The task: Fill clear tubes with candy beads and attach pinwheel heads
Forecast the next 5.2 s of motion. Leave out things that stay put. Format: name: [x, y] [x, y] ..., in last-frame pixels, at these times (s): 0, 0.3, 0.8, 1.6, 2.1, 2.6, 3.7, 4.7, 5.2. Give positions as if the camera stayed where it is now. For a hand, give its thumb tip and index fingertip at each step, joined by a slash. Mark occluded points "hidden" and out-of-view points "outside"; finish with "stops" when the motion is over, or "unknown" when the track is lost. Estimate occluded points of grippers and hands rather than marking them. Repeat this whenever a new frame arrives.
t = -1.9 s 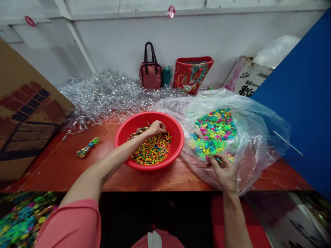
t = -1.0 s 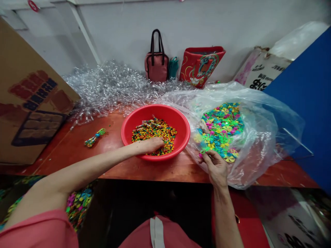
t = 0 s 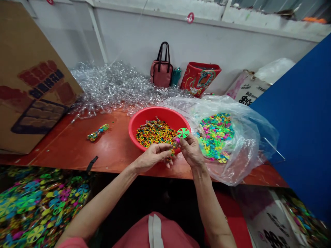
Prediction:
green pinwheel head with pink cap: [183, 134] [181, 138] [177, 144] [171, 158] [177, 168] [154, 166] [107, 130] stops
clear candy tube: [171, 154] [172, 157] [173, 165] [172, 174] [175, 187] [148, 175] [95, 139] stops
green pinwheel head with blue cap: hidden hidden hidden hidden hidden hidden hidden [227, 156] [195, 141]
clear candy tube: hidden hidden hidden hidden hidden hidden hidden [168, 118] [177, 157]
left hand: [175, 152]/[178, 152] [175, 157]/[176, 157] [178, 166]/[178, 166] [180, 175]/[178, 174] [185, 183]/[185, 186] [156, 175]/[153, 172] [157, 124]/[158, 124] [171, 121]/[172, 120] [179, 155]/[180, 155]
right hand: [179, 138]/[179, 136] [176, 145]/[178, 142] [176, 151]/[176, 149] [174, 164]/[176, 153] [181, 174]/[181, 165] [186, 167]/[184, 159] [215, 155]/[213, 154] [224, 155]/[226, 156] [193, 145]/[192, 146]

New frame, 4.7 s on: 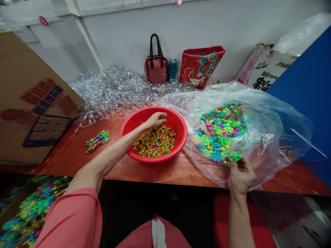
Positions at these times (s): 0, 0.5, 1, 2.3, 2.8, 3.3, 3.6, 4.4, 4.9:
green pinwheel head with blue cap: [234, 157] [187, 143] [176, 151] [202, 157] [202, 149] [176, 138] [176, 146] [174, 178] [171, 178]
clear candy tube: [162, 118] [164, 163] [163, 172] [153, 137] [170, 138] [165, 159] [162, 165] [167, 187] [164, 184]
left hand: [165, 121]/[167, 119] [161, 165]/[168, 162] [157, 179]/[165, 171] [153, 144]/[156, 143] [172, 145]/[173, 142] [162, 165]/[169, 161] [160, 174]/[164, 167] [173, 198]/[170, 196] [165, 189]/[168, 188]
right hand: [229, 157]/[233, 156] [181, 151]/[183, 150] [165, 162]/[168, 158] [193, 161]/[194, 158] [194, 156]/[195, 154] [168, 147]/[169, 143] [163, 159]/[166, 152] [168, 188]/[167, 182] [164, 185]/[163, 179]

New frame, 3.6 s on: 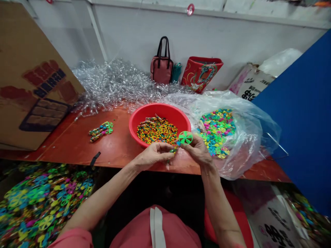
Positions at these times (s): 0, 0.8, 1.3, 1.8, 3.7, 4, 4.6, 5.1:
green pinwheel head with blue cap: [185, 138] [177, 166] [174, 167] [109, 128] hidden [103, 140] stops
clear candy tube: [172, 153] [172, 174] [168, 172] [102, 135] hidden [90, 141] stops
blue pinwheel head with yellow cap: hidden hidden hidden hidden [224, 154] [201, 151] [212, 148] [212, 152]
clear candy tube: hidden hidden hidden hidden [177, 136] [180, 168] [168, 140] [168, 132]
left hand: [178, 155]/[176, 153] [183, 178]/[178, 178] [175, 173]/[175, 173] [118, 132]/[115, 127] [185, 148]/[179, 129] [182, 171]/[186, 160] [171, 148]/[173, 140] [168, 134]/[169, 135]
right hand: [178, 145]/[179, 141] [179, 170]/[177, 167] [174, 170]/[172, 165] [214, 146]/[211, 145] [221, 159]/[215, 153] [197, 155]/[195, 150] [205, 150]/[205, 148] [207, 154]/[208, 154]

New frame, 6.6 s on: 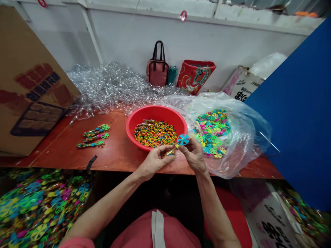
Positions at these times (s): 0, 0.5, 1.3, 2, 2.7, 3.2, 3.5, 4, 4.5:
blue pinwheel head with yellow cap: [183, 140] [180, 157] [165, 170] [119, 130] [110, 122] stops
clear candy tube: [171, 152] [168, 171] [155, 185] [107, 135] [103, 131] stops
clear candy tube: hidden hidden hidden hidden [152, 120] [159, 124] [140, 121] [129, 121] [141, 122]
left hand: [178, 156]/[177, 154] [171, 165]/[175, 175] [159, 175]/[165, 186] [117, 130]/[115, 126] [153, 120]/[154, 121] [161, 122]/[161, 124] [143, 118]/[144, 118] [135, 120]/[135, 118] [146, 120]/[147, 118]
right hand: [177, 147]/[179, 143] [172, 163]/[173, 159] [160, 173]/[161, 172] [197, 135]/[195, 135] [193, 135]/[191, 134] [160, 135]/[158, 130] [154, 143]/[153, 144] [144, 133]/[143, 131] [148, 134]/[148, 137]

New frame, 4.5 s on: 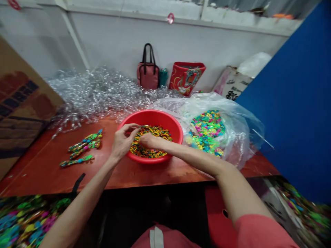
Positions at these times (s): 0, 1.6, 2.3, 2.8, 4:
green pinwheel head with pink cap: hidden hidden [168, 128] [164, 131] [164, 173]
clear candy tube: [134, 131] [162, 138] [163, 145] [158, 144] [153, 184]
left hand: [139, 129]/[139, 126] [167, 140]/[166, 133] [167, 146]/[171, 140] [164, 145]/[165, 140] [160, 191]/[159, 185]

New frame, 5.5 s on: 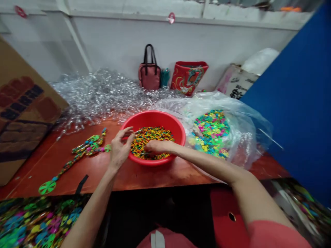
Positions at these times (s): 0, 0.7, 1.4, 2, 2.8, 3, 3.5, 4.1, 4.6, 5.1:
yellow pinwheel head with pink cap: hidden hidden hidden [199, 126] [186, 140] [186, 142] [176, 143] [154, 172] [133, 173] [107, 152]
clear candy tube: hidden [157, 137] [155, 140] [163, 148] [178, 165] [177, 167] [168, 161] [154, 193] [131, 192] [92, 156]
left hand: [134, 134]/[132, 128] [164, 139]/[160, 136] [164, 143]/[158, 138] [166, 150]/[166, 139] [182, 166]/[183, 156] [181, 167]/[183, 161] [176, 167]/[172, 159] [160, 188]/[167, 189] [139, 184]/[143, 186] [108, 152]/[99, 143]
right hand: [147, 154]/[150, 153] [191, 135]/[189, 135] [198, 125]/[198, 125] [199, 127]/[199, 127] [186, 147]/[186, 142] [183, 151]/[185, 146] [171, 152]/[175, 149] [153, 183]/[155, 184] [130, 181]/[132, 184] [140, 132]/[136, 133]

